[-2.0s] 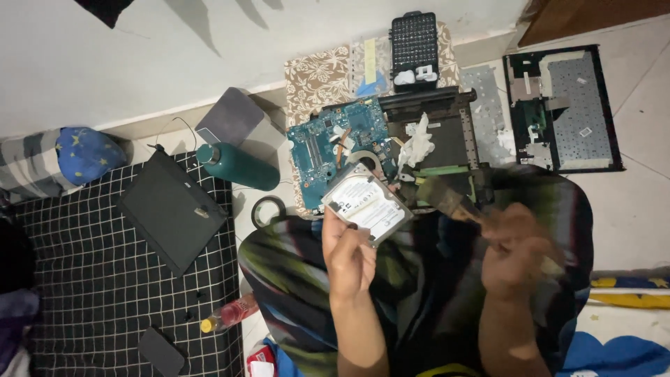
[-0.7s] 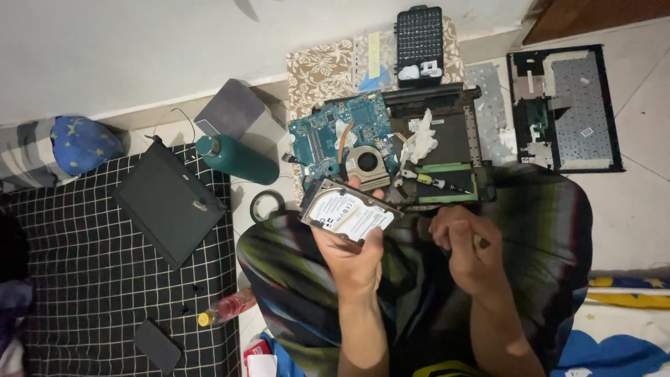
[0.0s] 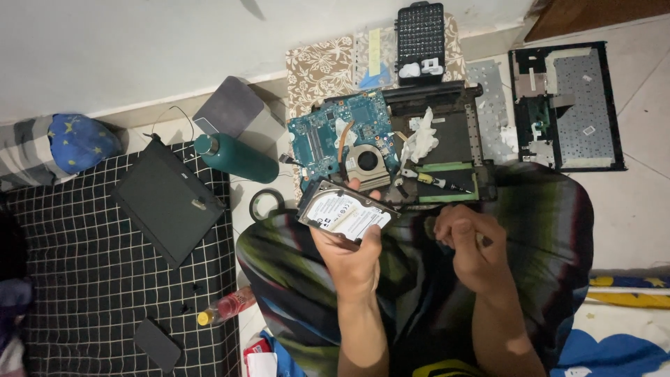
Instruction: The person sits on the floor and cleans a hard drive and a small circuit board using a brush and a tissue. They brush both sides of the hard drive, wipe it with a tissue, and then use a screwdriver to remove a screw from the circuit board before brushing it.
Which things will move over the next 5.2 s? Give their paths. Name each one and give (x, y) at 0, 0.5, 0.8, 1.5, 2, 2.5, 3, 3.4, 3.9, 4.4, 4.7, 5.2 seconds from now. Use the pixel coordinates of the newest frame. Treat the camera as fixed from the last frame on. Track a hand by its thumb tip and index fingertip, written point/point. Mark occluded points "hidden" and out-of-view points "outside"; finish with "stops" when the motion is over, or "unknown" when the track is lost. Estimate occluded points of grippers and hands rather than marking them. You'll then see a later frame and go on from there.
laptop hard drive: (345, 214) (344, 215) (342, 215) (341, 215) (340, 216) (339, 217) (338, 216) (346, 203) (390, 204) (309, 232) (307, 227) (284, 213)
wooden-handled paintbrush: (461, 232) (462, 233) (462, 233) (463, 232) (463, 232) (463, 232) (466, 232) (453, 241) (452, 219) (523, 187) (484, 168) (475, 152)
left hand: (380, 225)/(322, 192) (379, 226)/(323, 193) (380, 226)/(324, 194) (380, 228)/(326, 195) (377, 227)/(325, 194) (372, 226)/(322, 197) (373, 225)/(324, 198) (370, 220)/(328, 182) (371, 226)/(371, 172) (294, 211)/(312, 184) (265, 214)/(308, 185) (238, 209)/(279, 175)
right hand: (468, 211)/(441, 240) (471, 212)/(441, 241) (470, 212)/(442, 241) (471, 210)/(444, 240) (472, 211)/(445, 239) (472, 210)/(447, 239) (473, 209)/(447, 239) (521, 239)/(453, 236) (494, 264)/(458, 244) (534, 198)/(525, 192) (487, 184)/(478, 163) (464, 161)/(457, 141)

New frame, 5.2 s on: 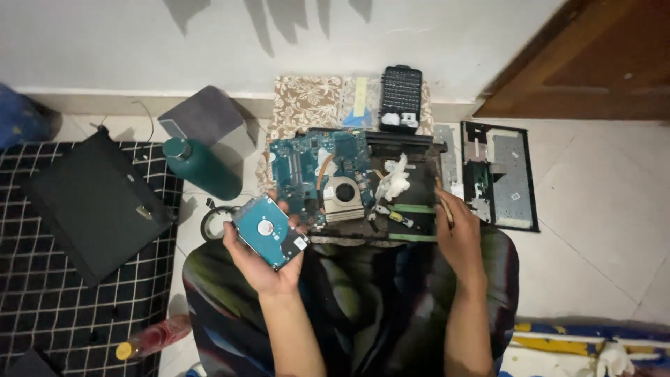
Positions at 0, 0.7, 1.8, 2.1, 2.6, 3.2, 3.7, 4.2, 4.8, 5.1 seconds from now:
laptop hard drive: (270, 231) (373, 167) (420, 214) (420, 213) (423, 219) (425, 222) (424, 223) (421, 217) (416, 210) (420, 216)
wooden-handled paintbrush: (442, 199) (438, 185) stops
screwdriver with yellow label: (399, 218) hidden (493, 261) (491, 263) (498, 266) (496, 268) (496, 268) (483, 268) (480, 261) (469, 259)
left hand: (223, 221)/(270, 192) (344, 146)/(375, 138) (412, 234)/(426, 212) (413, 234)/(426, 193) (413, 236)/(427, 220) (416, 237)/(432, 218) (414, 239)/(429, 222) (415, 235)/(428, 201) (413, 233)/(425, 201) (420, 237)/(428, 205)
right hand: (438, 204)/(434, 187) (419, 233)/(421, 224) (457, 247)/(459, 235) (453, 250)/(460, 237) (462, 251)/(466, 244) (460, 254)/(463, 245) (461, 256)/(462, 247) (449, 254)/(451, 245) (446, 256)/(457, 252) (439, 252)/(444, 253)

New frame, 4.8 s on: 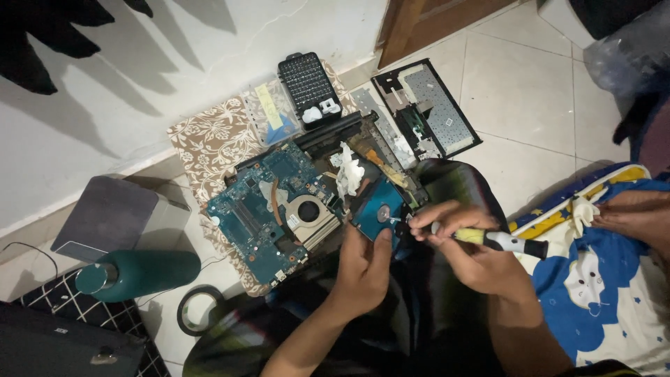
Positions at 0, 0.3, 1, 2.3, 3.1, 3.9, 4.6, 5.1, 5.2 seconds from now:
laptop hard drive: (380, 212) (385, 213) (396, 222) (395, 224) (392, 221) (393, 224) (395, 225) (369, 207) (364, 206)
screwdriver with yellow label: (471, 236) (458, 238) (478, 222) (490, 237) (484, 240) (488, 239) (496, 241) (457, 236) (451, 236)
left hand: (390, 236)/(384, 198) (397, 234)/(386, 198) (397, 248)/(398, 216) (401, 250)/(396, 204) (399, 246)/(398, 216) (401, 249)/(393, 201) (403, 251)/(391, 198) (375, 228)/(378, 209) (368, 221)/(375, 201)
right hand: (432, 240)/(442, 234) (424, 240)/(431, 242) (438, 233)/(447, 223) (443, 235)/(453, 231) (442, 236)/(452, 235) (446, 236)/(458, 236) (450, 236)/(466, 235) (425, 232)/(423, 233) (418, 238)/(413, 233)

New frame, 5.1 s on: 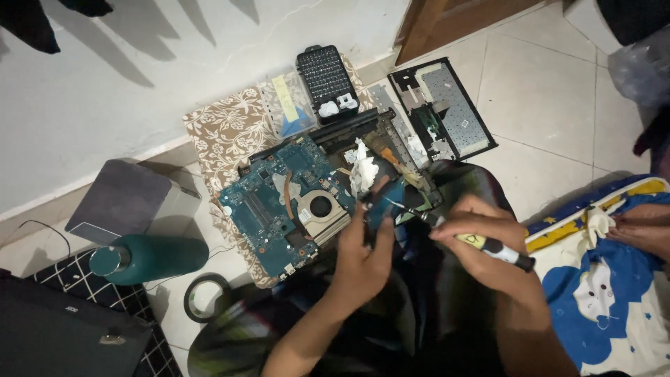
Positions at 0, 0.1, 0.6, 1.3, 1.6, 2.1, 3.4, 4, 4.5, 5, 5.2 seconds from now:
laptop hard drive: (383, 204) (378, 203) (353, 202) (334, 206) (342, 213) (345, 213) (268, 294) (327, 302) (378, 236) (367, 260) (353, 286)
screwdriver with yellow label: (470, 238) (464, 237) (424, 211) (446, 222) (453, 227) (450, 235) (397, 202) (402, 201) (448, 198) (396, 187) (406, 179)
left hand: (388, 225)/(392, 207) (382, 217)/(389, 198) (361, 208)/(358, 170) (329, 206)/(333, 178) (342, 252)/(338, 192) (348, 252)/(339, 201) (225, 294)/(266, 254) (330, 303)/(321, 279) (381, 238)/(365, 219) (354, 253)/(361, 244) (337, 278)/(346, 269)
right hand: (437, 232)/(435, 232) (431, 237)/(426, 232) (428, 217)/(430, 207) (465, 223)/(455, 213) (465, 221)/(466, 216) (464, 230)/(469, 226) (385, 201)/(387, 196) (388, 211)/(382, 206) (437, 202)/(437, 215) (390, 196)/(392, 184) (399, 187)/(399, 181)

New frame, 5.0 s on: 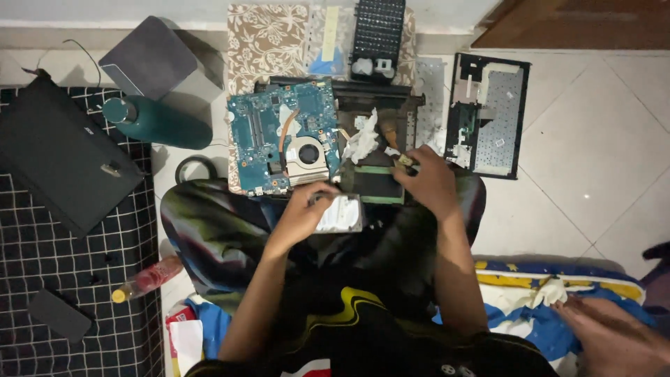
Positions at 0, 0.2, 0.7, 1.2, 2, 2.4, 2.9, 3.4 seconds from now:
laptop hard drive: (337, 214) (315, 227) (298, 236) (313, 211) (289, 148) (283, 144) (282, 139) (284, 135)
screwdriver with yellow label: (405, 161) (420, 158) (400, 128) (398, 177) (363, 212) (367, 211) (370, 207) (367, 219)
left hand: (330, 202)/(340, 197) (305, 214)/(317, 210) (287, 223)/(302, 218) (291, 214)/(299, 195) (275, 159)/(272, 139) (272, 155)/(268, 134) (304, 155)/(270, 127) (300, 149)/(269, 123)
right hand: (394, 167)/(405, 156) (409, 162)/(413, 157) (393, 131)/(396, 121) (381, 178)/(382, 175) (359, 217)/(369, 210) (361, 214)/(367, 206) (364, 212)/(367, 207) (362, 226)/(365, 213)

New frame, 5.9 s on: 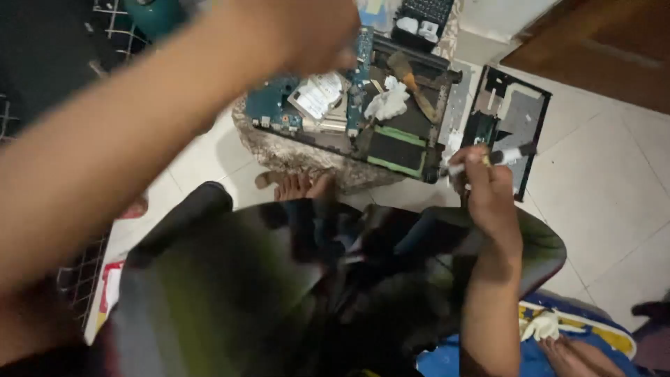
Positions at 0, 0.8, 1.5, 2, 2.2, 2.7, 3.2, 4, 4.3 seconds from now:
screwdriver with yellow label: (489, 159) (517, 165) (459, 181) (465, 174) (459, 179) (453, 181) (489, 180) (488, 187) (480, 184)
crumpled white tissue: (387, 101) (387, 101) (387, 101) (387, 101) (387, 101) (387, 101) (405, 100) outside outside
small blue circuit board with ribbon cable: (456, 175) (475, 159) (428, 161) (430, 165) (427, 167) (421, 174) (462, 168) (461, 178) (454, 174)
left hand: (343, 68)/(330, 60) (370, 103)/(373, 93) (414, 148)/(415, 144) (415, 158)/(414, 160) (413, 156)/(413, 158) (400, 147)/(409, 156) (392, 108)/(398, 95) outside outside
right hand: (473, 151)/(452, 165) (539, 158)/(503, 159) (426, 183)/(432, 168) (439, 172)/(438, 172) (431, 180)/(438, 163) (431, 185)/(437, 171) (460, 178)/(474, 168) (465, 187)/(471, 176) (459, 185)/(466, 169)

